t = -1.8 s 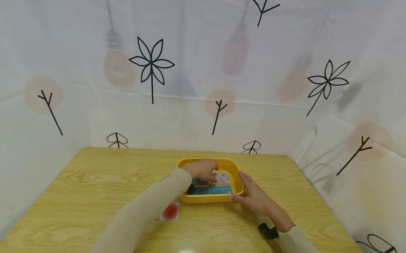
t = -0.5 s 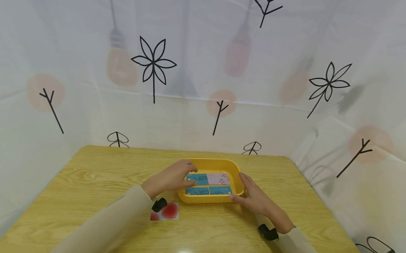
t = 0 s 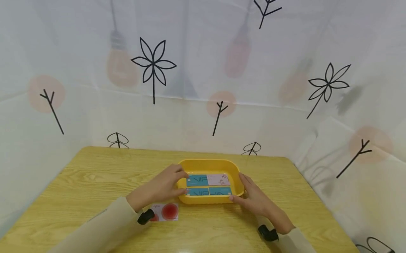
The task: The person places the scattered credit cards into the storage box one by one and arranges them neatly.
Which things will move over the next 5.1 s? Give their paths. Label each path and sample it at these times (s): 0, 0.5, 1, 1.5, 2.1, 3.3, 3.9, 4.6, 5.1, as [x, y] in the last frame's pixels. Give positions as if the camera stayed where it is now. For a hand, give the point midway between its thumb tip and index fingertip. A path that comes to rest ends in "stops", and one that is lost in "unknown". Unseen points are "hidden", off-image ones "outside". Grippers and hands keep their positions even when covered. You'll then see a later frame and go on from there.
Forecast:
left hand: [193, 187] [182, 194] [175, 201] [172, 210] [169, 211] stops

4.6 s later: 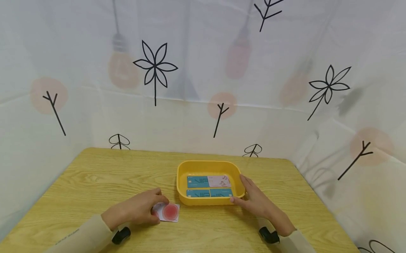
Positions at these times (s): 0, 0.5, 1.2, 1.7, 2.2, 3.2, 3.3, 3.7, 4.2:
white card with red circles: [166, 212] [164, 211] [158, 207] [155, 196] [158, 189] [185, 177] [188, 176] [194, 176] [197, 175]
left hand: [170, 214] [168, 214] [160, 208] [157, 198] [159, 190] [188, 178] [191, 178] [198, 178] [201, 177]

